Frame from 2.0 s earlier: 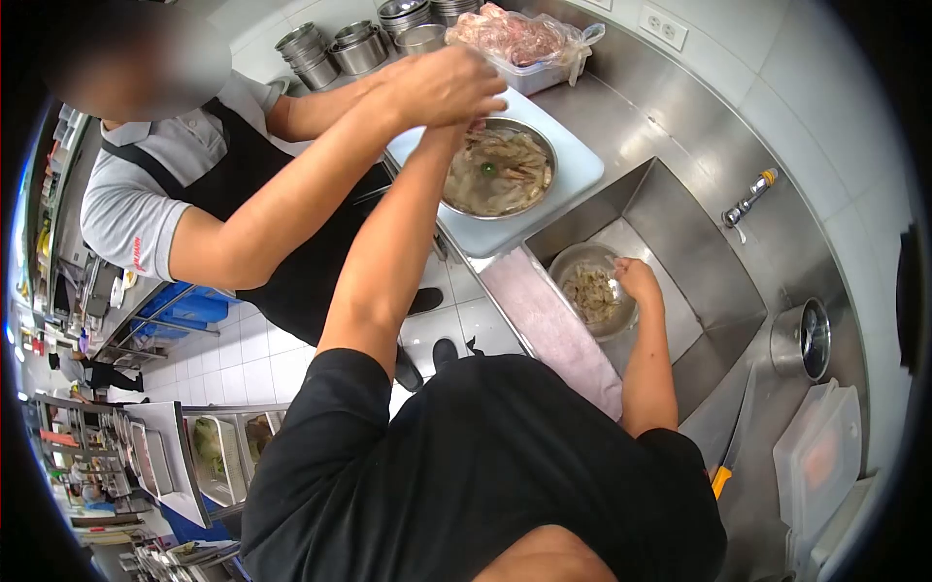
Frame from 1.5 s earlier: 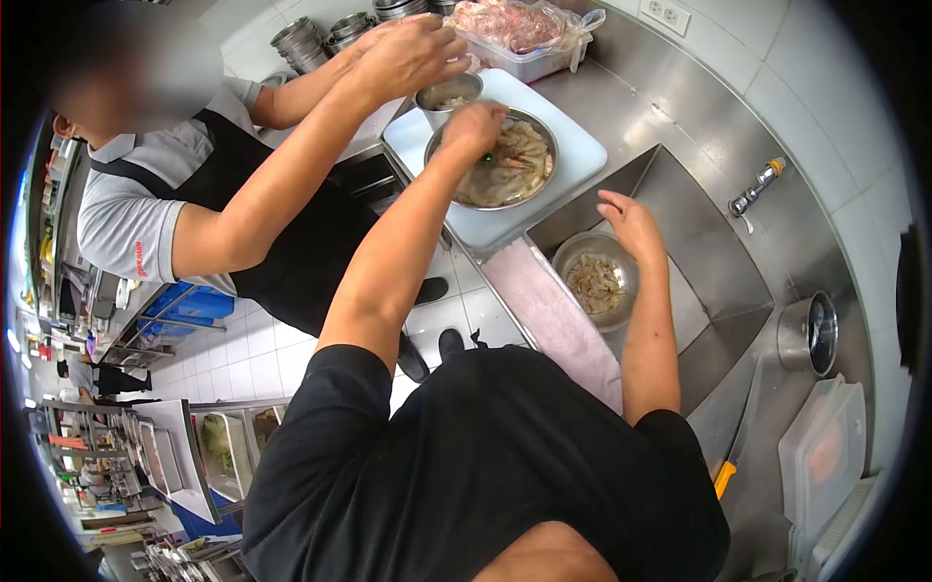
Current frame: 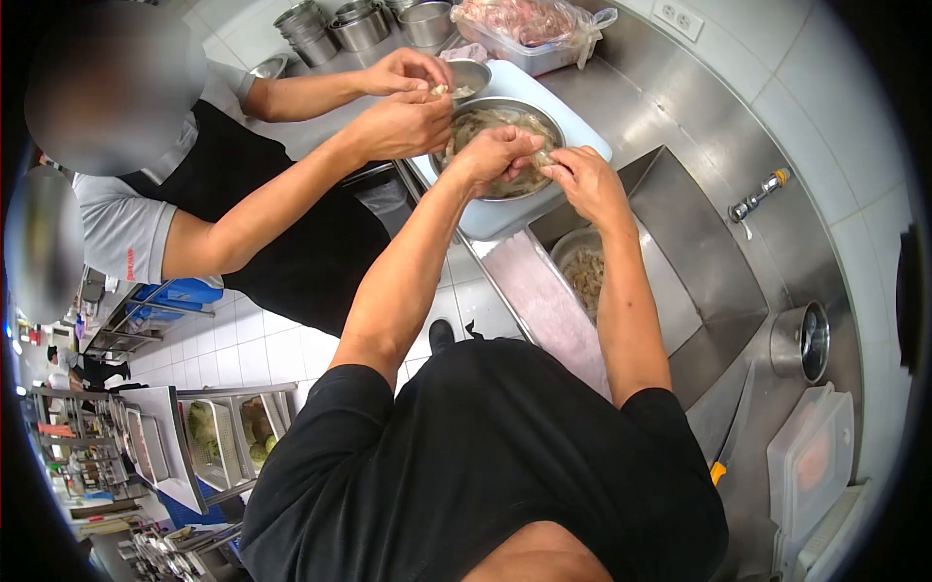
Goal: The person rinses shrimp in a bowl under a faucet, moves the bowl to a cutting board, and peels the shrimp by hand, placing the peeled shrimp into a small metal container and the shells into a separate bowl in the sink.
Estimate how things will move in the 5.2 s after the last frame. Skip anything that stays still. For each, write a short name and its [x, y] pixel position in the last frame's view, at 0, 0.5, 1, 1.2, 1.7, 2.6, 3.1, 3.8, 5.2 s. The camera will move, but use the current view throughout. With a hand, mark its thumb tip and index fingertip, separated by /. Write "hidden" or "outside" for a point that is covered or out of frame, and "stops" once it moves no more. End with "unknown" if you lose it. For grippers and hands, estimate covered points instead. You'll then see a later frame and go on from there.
raw shrimp: [542, 157] [520, 138] [512, 138] [507, 135] [513, 149] [522, 104] hidden hidden hidden
raw shrimp: hidden hidden hidden hidden hidden hidden hidden [499, 139] [501, 159]
left hand: [540, 140]/[534, 151] [524, 125]/[522, 131] [512, 131]/[511, 139] [507, 130]/[508, 136] [494, 140]/[502, 135] [525, 101]/[529, 109] [483, 67]/[466, 61] [491, 146]/[488, 132] [502, 157]/[503, 160]
right hand: [547, 170]/[553, 158] [595, 196]/[592, 194] [543, 143]/[542, 131] [517, 136]/[513, 125] [532, 147]/[518, 137] [533, 139]/[532, 144] [616, 229]/[617, 220] [502, 149]/[495, 120] [508, 158]/[508, 147]

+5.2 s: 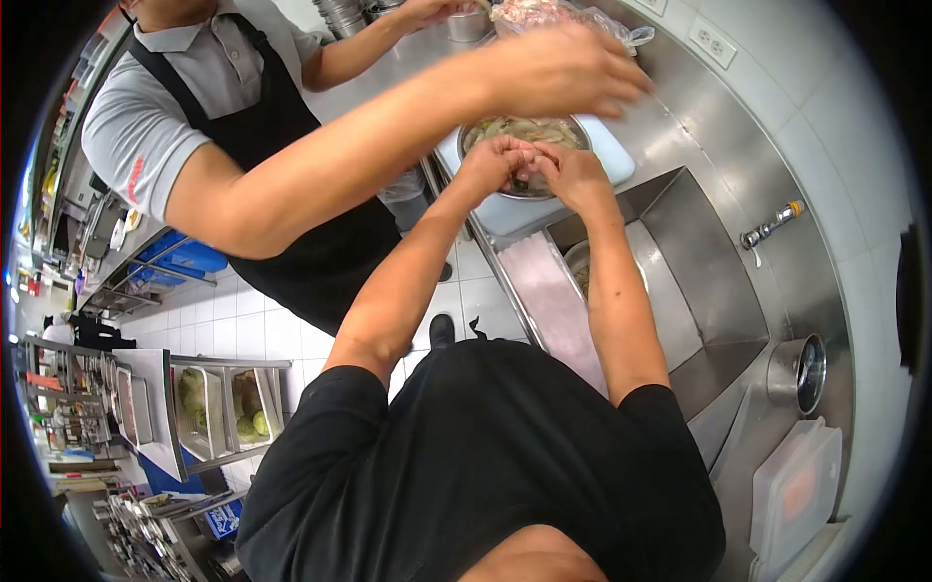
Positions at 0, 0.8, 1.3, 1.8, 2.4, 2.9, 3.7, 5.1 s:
raw shrimp: [533, 157] [534, 141] [544, 148] [542, 133] [557, 151] hidden hidden hidden
left hand: [535, 155]/[535, 159] [526, 142]/[531, 125] [535, 157]/[533, 149] [530, 139]/[524, 140] [534, 101]/[535, 109] [406, 117]/[408, 112] [309, 394]/[315, 398] [122, 311]/[127, 313]
right hand: [540, 158]/[542, 147] [539, 141]/[537, 137] [553, 153]/[555, 147] [568, 144]/[560, 135] [578, 163]/[578, 166] [635, 219]/[640, 221] [287, 213]/[288, 198] [139, 273]/[142, 271]

